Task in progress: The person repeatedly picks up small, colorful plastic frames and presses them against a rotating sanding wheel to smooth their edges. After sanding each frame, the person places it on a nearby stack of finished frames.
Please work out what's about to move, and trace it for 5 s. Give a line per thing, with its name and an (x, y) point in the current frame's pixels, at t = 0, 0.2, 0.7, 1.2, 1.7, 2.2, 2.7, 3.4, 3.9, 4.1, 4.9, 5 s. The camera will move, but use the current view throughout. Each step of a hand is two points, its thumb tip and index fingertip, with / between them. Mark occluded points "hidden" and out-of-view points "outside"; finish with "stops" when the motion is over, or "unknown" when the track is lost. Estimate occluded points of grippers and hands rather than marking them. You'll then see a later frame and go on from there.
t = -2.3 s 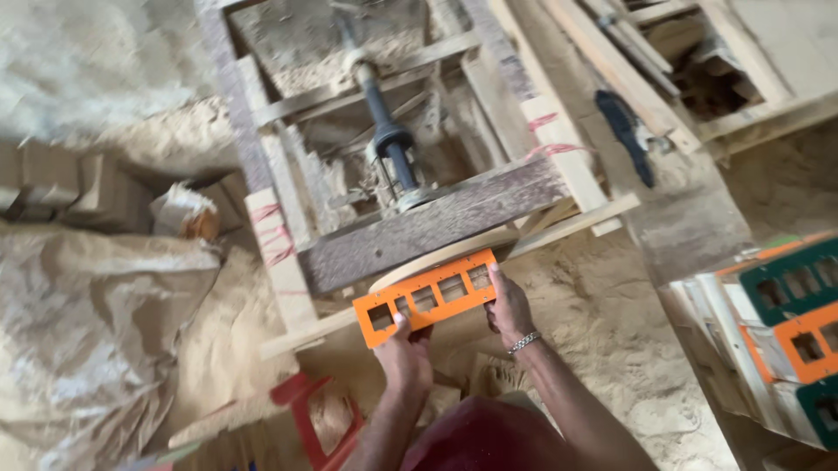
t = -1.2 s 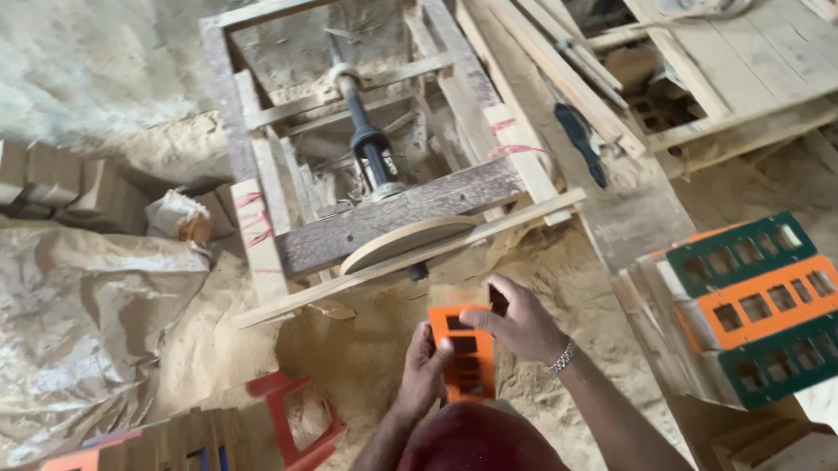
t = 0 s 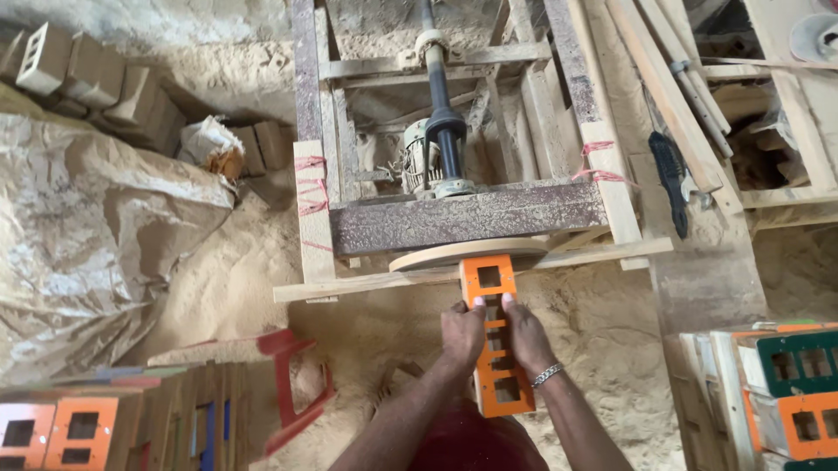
orange-faced wooden switch box frame: (496, 335) (524, 335) (559, 373) (504, 311) (487, 312) (486, 296) (470, 331) (475, 373) (443, 330) (436, 335) (475, 369) (488, 346)
left hand: (479, 301)/(484, 315) (507, 302)/(509, 313) (531, 335)/(524, 322) (458, 304)/(456, 295) (442, 286)/(444, 282) (443, 278)/(443, 280) (449, 296)/(453, 288) (430, 399)/(435, 395) (411, 372)/(434, 368) (404, 369)/(425, 368) (414, 363)/(408, 337) (435, 335)/(433, 326)
right hand: (509, 296)/(492, 315) (538, 295)/(518, 315) (557, 332)/(543, 328) (566, 313)/(541, 315) (544, 319)/(518, 339) (541, 303)/(523, 310) (521, 368)/(483, 375) (525, 330)/(505, 320) (467, 267)/(468, 289) (464, 269)/(463, 290) (528, 371)/(517, 362) (539, 353)/(530, 344)

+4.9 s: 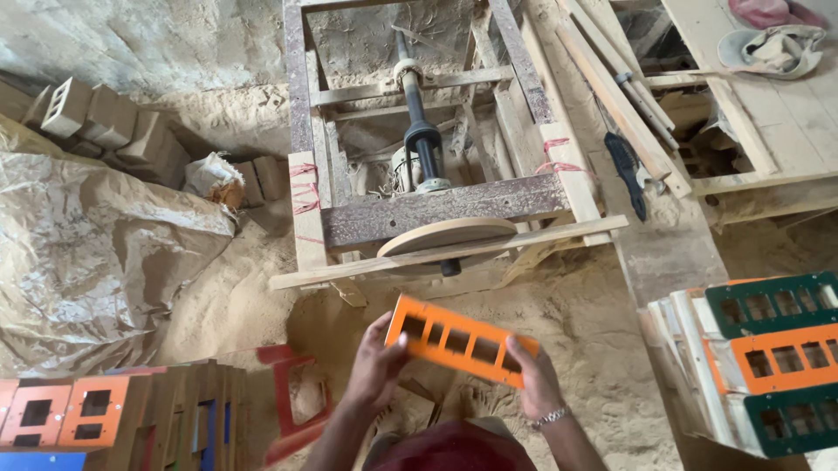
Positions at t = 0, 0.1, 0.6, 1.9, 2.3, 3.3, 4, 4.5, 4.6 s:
orange-faced wooden switch box frame: (462, 341) (473, 321) (476, 280) (429, 324) (434, 317) (467, 333) (425, 260) (433, 250) (443, 248)
left hand: (405, 336)/(400, 317) (424, 313)/(422, 308) (438, 272)/(448, 272) (394, 361)/(403, 355) (403, 342)/(426, 341) (434, 379)/(402, 353) (390, 271)/(396, 269) (401, 256)/(407, 257) (411, 252)/(417, 253)
right hand: (509, 338)/(502, 337) (519, 320)/(513, 320) (518, 269)/(515, 278) (464, 270)/(451, 276) (457, 255)/(454, 277) (554, 320)/(518, 302) (489, 249)/(469, 252) (494, 239)/(479, 244) (503, 238)/(488, 243)

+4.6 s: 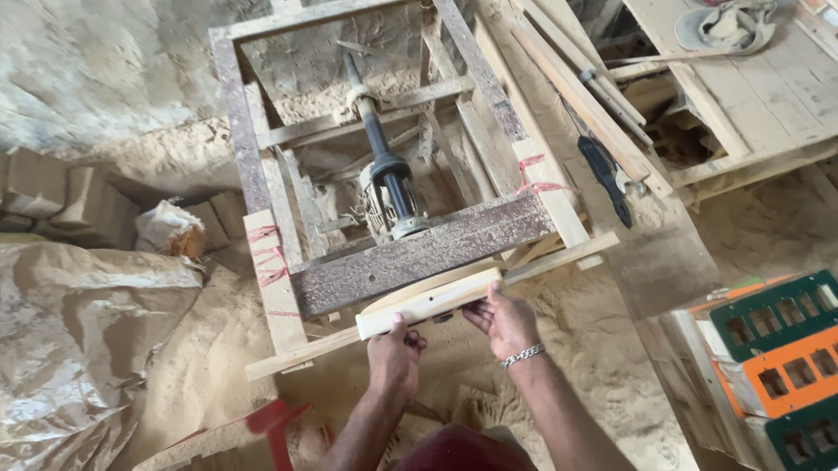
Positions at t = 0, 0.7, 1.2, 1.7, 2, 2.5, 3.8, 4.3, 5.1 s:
orange-faced wooden switch box frame: (429, 304) (513, 284) (719, 442) outside outside outside hidden outside outside
blue-faced wooden switch box frame: hidden hidden hidden hidden hidden hidden outside (459, 457) (384, 367)
left hand: (396, 314)/(403, 314) (487, 287)/(487, 287) (589, 438)/(586, 417) (630, 415)/(624, 411) (548, 406)/(537, 399) outside/(404, 459) outside (410, 469)/(411, 470) (356, 384)/(359, 385)
right hand: (492, 283)/(477, 289) (573, 255)/(551, 262) (801, 468)/(769, 416) outside outside (786, 356)/(830, 333) outside (530, 455)/(510, 440) (452, 337)/(450, 371)

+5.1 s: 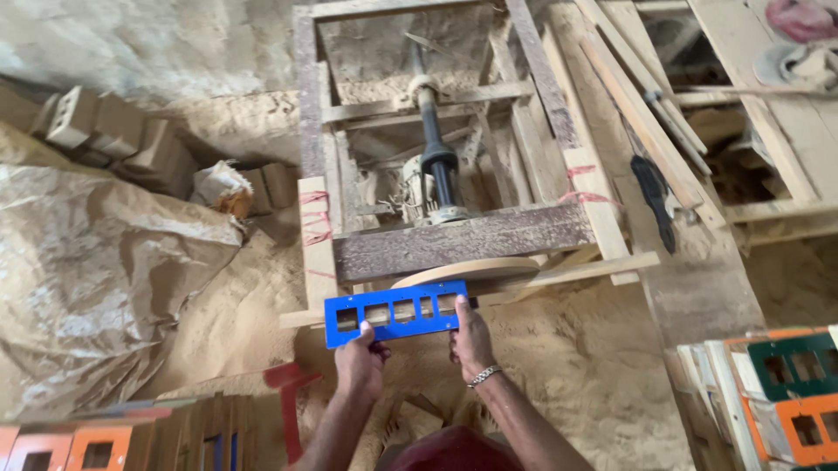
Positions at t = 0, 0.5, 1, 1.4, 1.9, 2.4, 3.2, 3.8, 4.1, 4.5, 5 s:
blue-faced wooden switch box frame: (397, 313) (493, 303) (562, 295) (527, 417) (456, 366) (476, 357) (541, 403) (405, 323) (387, 309) (448, 310) (534, 299)
left hand: (368, 323)/(370, 325) (466, 313)/(466, 321) (532, 312)/(525, 309) (502, 419)/(490, 374) (433, 334)/(454, 340) (456, 323)/(464, 331) (506, 365)/(506, 347) (370, 339)/(363, 327) (355, 320)/(354, 312) (419, 321)/(409, 309) (506, 309)/(497, 303)
right hand: (465, 298)/(457, 329) (560, 291)/(552, 318) (636, 290)/(616, 303) (537, 396)/(544, 370) (467, 328)/(447, 343) (484, 317)/(471, 339) (528, 361)/(528, 358) (476, 313)/(464, 339) (453, 296)/(445, 326) (520, 295)/(509, 322) (607, 286)/(597, 316)

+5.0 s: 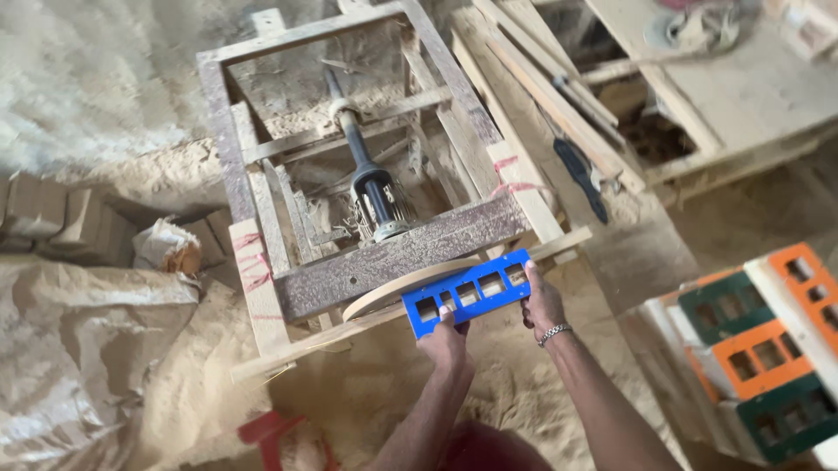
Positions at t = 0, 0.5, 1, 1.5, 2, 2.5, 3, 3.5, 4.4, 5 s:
blue-faced wooden switch box frame: (469, 293) (477, 387) (417, 382) (418, 373) (458, 356) (482, 335) (472, 394) (455, 340) (447, 333) (438, 360)
left hand: (445, 309)/(437, 305) (443, 402)/(415, 371) (388, 352)/(405, 352) (387, 340)/(400, 351) (428, 324)/(434, 332) (462, 308)/(469, 313) (426, 375)/(423, 361) (412, 341)/(407, 333) (406, 318)/(411, 314) (403, 328)/(408, 328)
right hand: (530, 264)/(528, 294) (484, 387)/(492, 354) (414, 337)/(402, 351) (409, 323)/(409, 347) (452, 310)/(442, 329) (484, 298)/(472, 310) (449, 370)/(454, 354) (514, 310)/(497, 319) (492, 322)/(483, 332) (487, 374)/(467, 385)

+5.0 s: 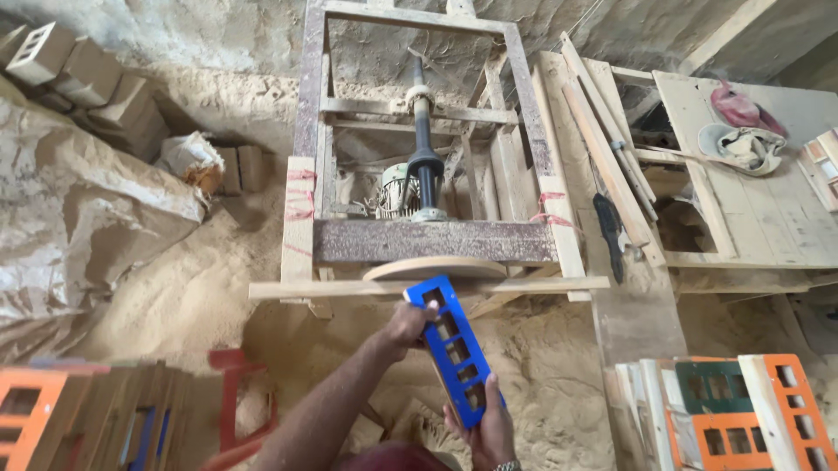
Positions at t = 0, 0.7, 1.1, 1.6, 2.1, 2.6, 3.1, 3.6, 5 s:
blue-faced wooden switch box frame: (454, 351) (435, 376) (421, 352) (413, 350) (393, 364) (467, 333) (472, 321) (452, 358) (411, 348)
left hand: (437, 309)/(439, 311) (403, 399)/(401, 389) (386, 383)/(401, 381) (374, 372)/(390, 381) (343, 373)/(341, 355) (431, 320)/(432, 315) (435, 303)/(441, 304) (439, 330)/(438, 313) (374, 364)/(393, 374)
right hand: (494, 381)/(469, 385) (493, 336)/(478, 334) (454, 292)/(452, 308) (455, 294)/(455, 312) (456, 363)/(448, 361) (513, 334)/(506, 335) (516, 319)/(511, 327) (493, 382)/(483, 381) (450, 292)/(442, 310)

